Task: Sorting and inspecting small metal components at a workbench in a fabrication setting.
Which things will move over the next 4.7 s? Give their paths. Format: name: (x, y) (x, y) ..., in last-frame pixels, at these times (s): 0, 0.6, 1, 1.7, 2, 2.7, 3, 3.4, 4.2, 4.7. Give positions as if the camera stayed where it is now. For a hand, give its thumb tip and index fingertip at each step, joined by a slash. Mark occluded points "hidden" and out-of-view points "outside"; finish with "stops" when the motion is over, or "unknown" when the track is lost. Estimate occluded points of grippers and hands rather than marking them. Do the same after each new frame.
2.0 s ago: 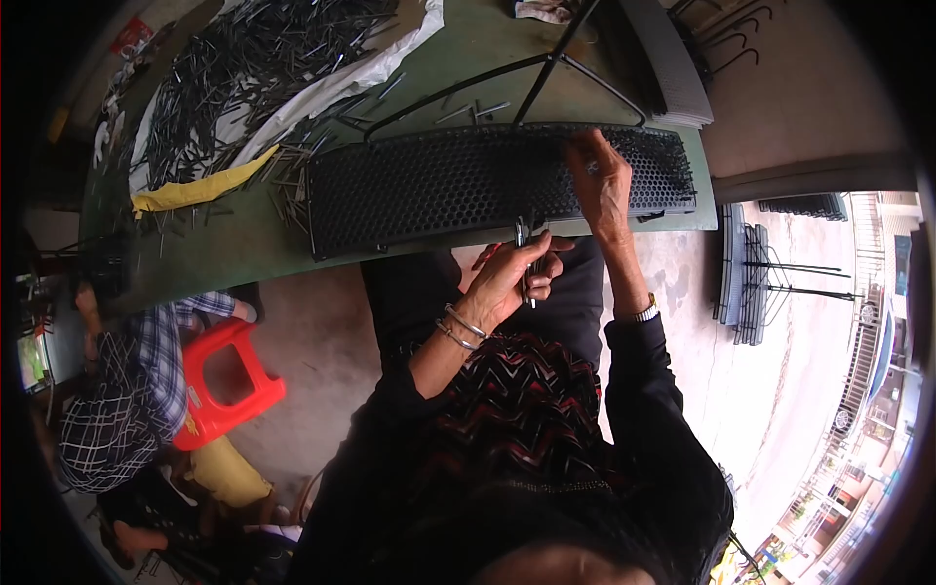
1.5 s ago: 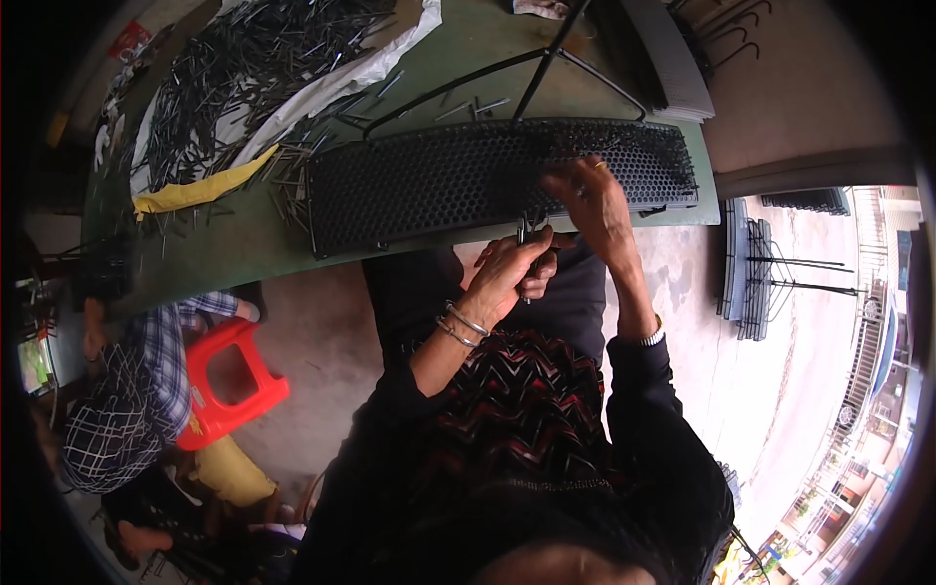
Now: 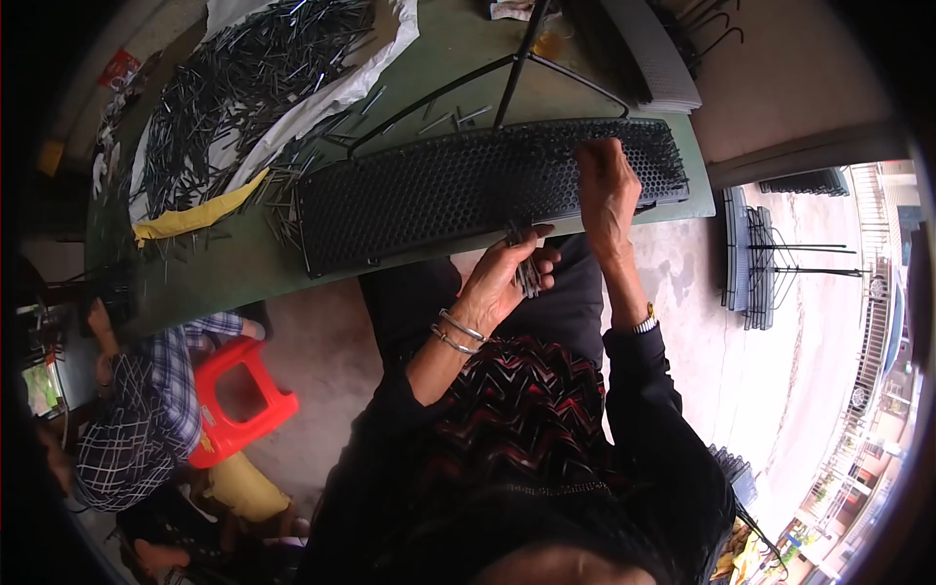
bunch of thin metal strips: (524, 259) (523, 235) (530, 231) (540, 229) (542, 234) (532, 229) (535, 229) (534, 226) (529, 225) (541, 224)
left hand: (535, 227)/(550, 233) (544, 224)/(559, 241) (546, 225)/(558, 244) (556, 224)/(568, 241) (561, 230)/(570, 245) (561, 226)/(570, 232) (565, 227)/(574, 233) (566, 225)/(576, 233) (561, 223)/(570, 228) (566, 219)/(578, 226)
right hand: (586, 151)/(588, 149) (556, 183)/(560, 176) (588, 163)/(589, 162) (573, 167)/(575, 162) (573, 190)/(571, 188) (583, 164)/(585, 151) (580, 203)/(575, 204) (607, 147)/(607, 144) (583, 191)/(581, 187) (611, 148)/(615, 148)

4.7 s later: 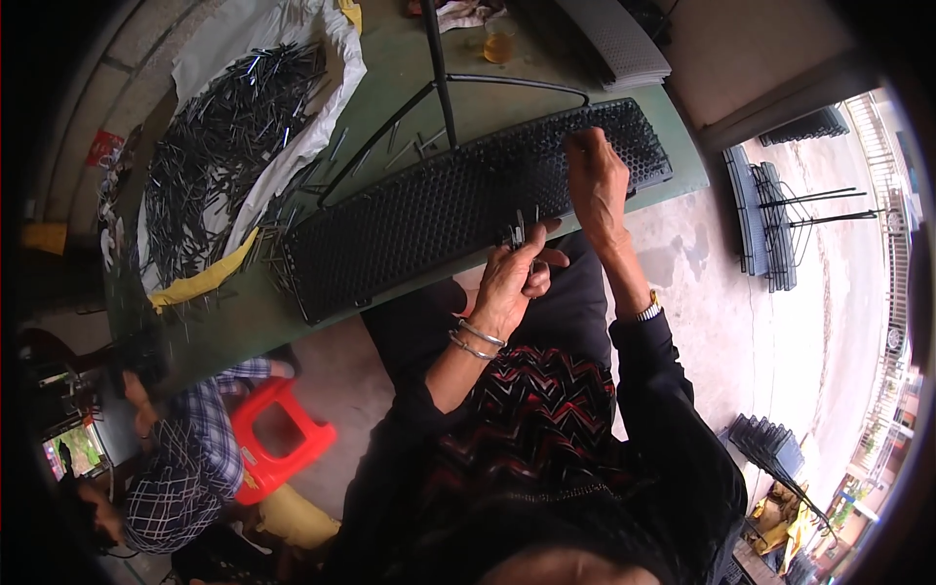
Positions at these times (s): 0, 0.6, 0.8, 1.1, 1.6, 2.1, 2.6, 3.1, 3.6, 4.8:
bunch of thin metal strips: (516, 235) (520, 237) (521, 238) (523, 233) (540, 234) (542, 234) (541, 232) (547, 229) (552, 229) (547, 224)
left hand: (540, 226)/(557, 229) (545, 229)/(560, 233) (547, 234)/(558, 238) (548, 225)/(563, 232) (558, 228)/(576, 250) (562, 227)/(576, 246) (563, 223)/(577, 233) (562, 221)/(580, 230) (574, 226)/(585, 236) (564, 221)/(579, 231)
right hand: (573, 142)/(578, 140) (556, 159)/(556, 151) (548, 201)/(551, 200) (584, 170)/(586, 173) (585, 121)/(589, 123) (569, 169)/(574, 157) (605, 130)/(610, 134) (581, 139)/(584, 131) (579, 213)/(576, 217) (605, 132)/(600, 123)

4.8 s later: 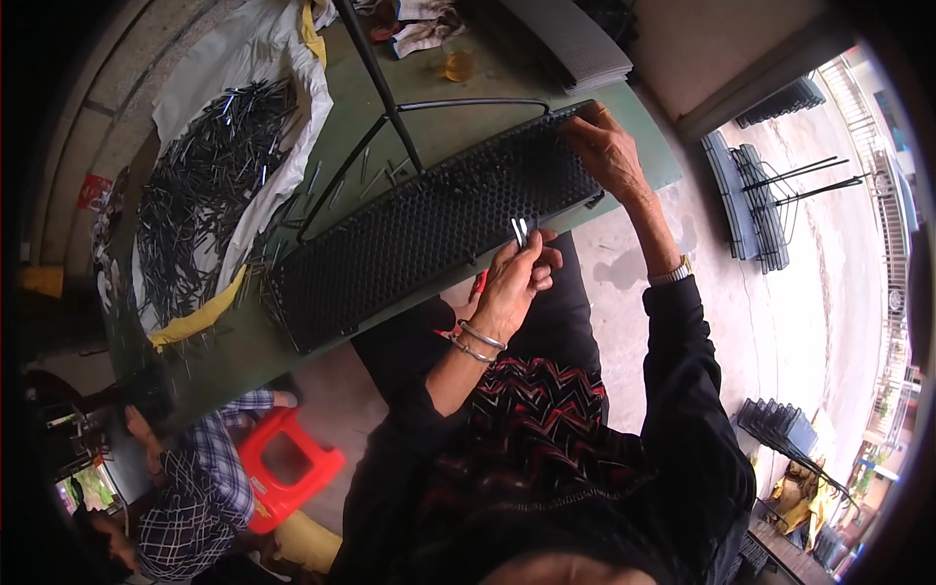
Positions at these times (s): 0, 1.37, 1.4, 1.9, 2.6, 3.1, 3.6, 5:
bunch of thin metal strips: (521, 235) (536, 235) (536, 235) (545, 236) (547, 244) (548, 246) (552, 247) hidden
left hand: (537, 231)/(554, 239) (549, 229)/(567, 240) (549, 229)/(567, 239) (556, 231)/(573, 242) (559, 237)/(582, 254) (561, 241)/(584, 258) (565, 242)/(588, 258) (571, 259)/(586, 262)
right hand: (571, 137)/(566, 129) (572, 166)/(575, 159) (566, 185)/(567, 180) (560, 222)/(558, 223) (609, 126)/(612, 123) (608, 127)/(612, 125) (598, 133)/(597, 130) (622, 144)/(627, 144)

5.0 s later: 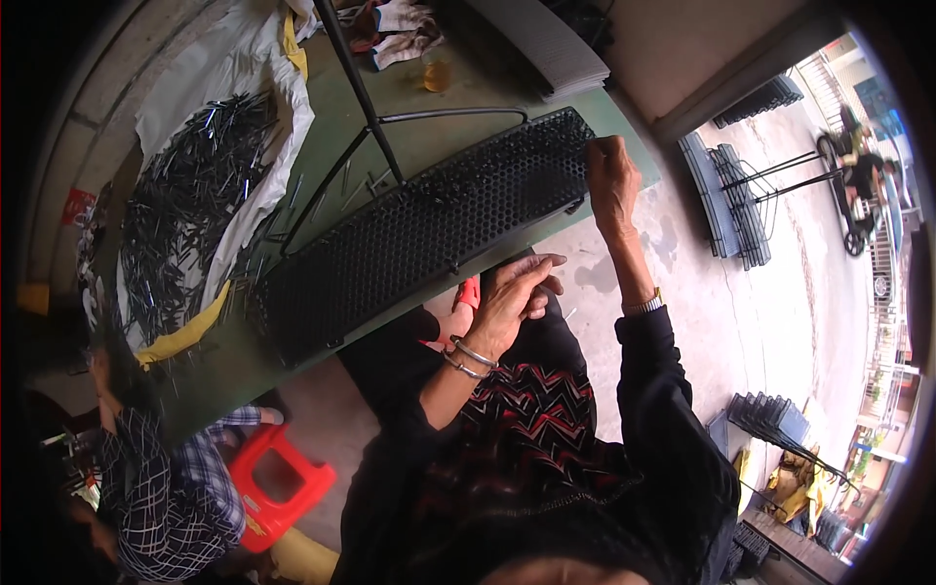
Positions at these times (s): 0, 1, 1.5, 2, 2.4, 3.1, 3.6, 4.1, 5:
left hand: (544, 262)/(559, 264) (222, 208)/(217, 228) (221, 183)/(211, 207) (255, 148)/(240, 179) (253, 162)/(233, 172) (234, 177)/(209, 181) (231, 173)/(209, 183) (201, 185)/(203, 188) (219, 197)/(226, 204)
right hand: (590, 144)/(594, 143) (532, 176)/(536, 182) (543, 184)/(545, 188) (545, 184)/(546, 182) (541, 182)/(544, 182) (544, 182)/(547, 184) (544, 182)/(546, 184) (544, 180)/(546, 176) (536, 178)/(539, 172)

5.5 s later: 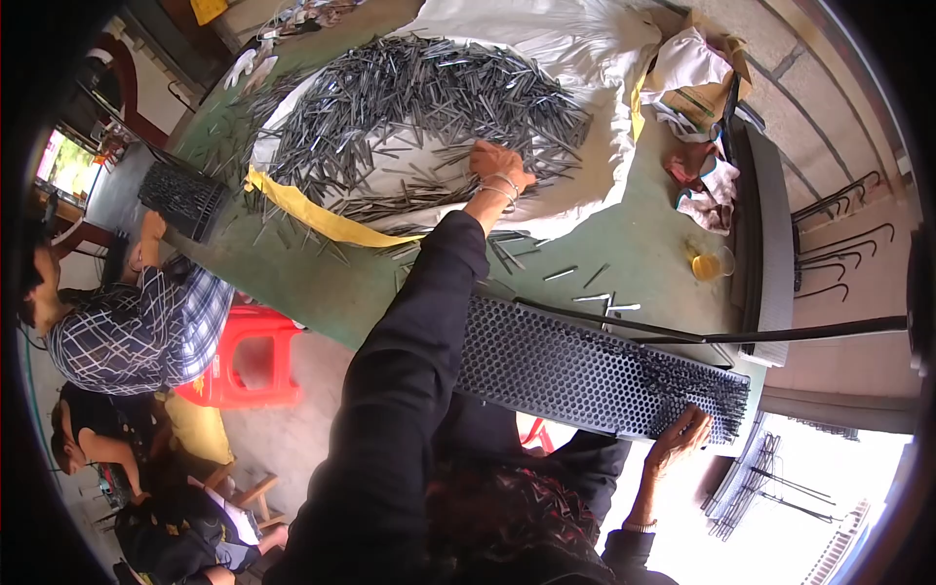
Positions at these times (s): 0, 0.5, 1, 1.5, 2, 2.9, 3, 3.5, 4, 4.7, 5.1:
thick bunch of thin metal strips: hidden (484, 147) (456, 161) (427, 166) (420, 221) (430, 229) (428, 239) (431, 235) (433, 226) (414, 206) (360, 270)
left hand: (529, 178)/(489, 158) (482, 162)/(470, 150) (448, 139)/(448, 142) (435, 137)/(441, 138) (436, 235)/(426, 231) (449, 241)/(441, 232) (446, 246)/(434, 229) (444, 241)/(437, 234) (418, 187)/(423, 195) (400, 167)/(400, 175) (376, 255)/(370, 254)
right hand: (691, 411)/(692, 411) (688, 408)/(689, 408) (676, 404)/(671, 405) (538, 270)/(537, 257) (377, 233)/(424, 196) (407, 233)/(431, 195) (410, 236)/(429, 197) (449, 206)/(446, 194) (457, 208)/(438, 214) (455, 213)/(458, 201) (420, 305)/(444, 232)

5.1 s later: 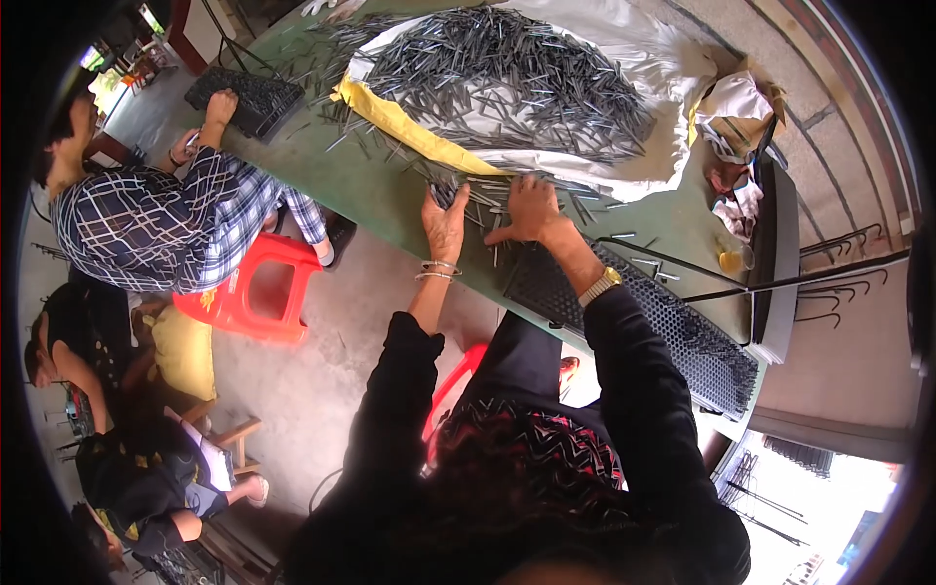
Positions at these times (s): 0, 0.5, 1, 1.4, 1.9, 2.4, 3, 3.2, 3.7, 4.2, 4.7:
thick bunch of thin metal strips: (443, 195) (442, 182) (488, 195) (495, 195) (501, 198) (518, 180) (562, 186) (574, 198) (632, 304) (661, 375) (664, 384)
left hand: (465, 183)/(456, 183) (463, 169)/(459, 174) (499, 182)/(497, 191) (498, 179)/(498, 183) (501, 167)/(509, 171) (508, 150)/(512, 154) (558, 156)/(562, 157) (586, 172)/(588, 169) (655, 318)/(651, 316) (674, 392)/(674, 387) (677, 399)/(671, 400)
right hand: (488, 243)/(521, 183) (515, 209)/(520, 200) (509, 192)/(529, 180) (516, 182)/(519, 180) (511, 183)/(511, 181) (561, 160)/(550, 162) (610, 170)/(574, 159) (622, 185)/(582, 176) (667, 298)/(654, 307) (685, 383)/(679, 389) (692, 390)/(684, 393)

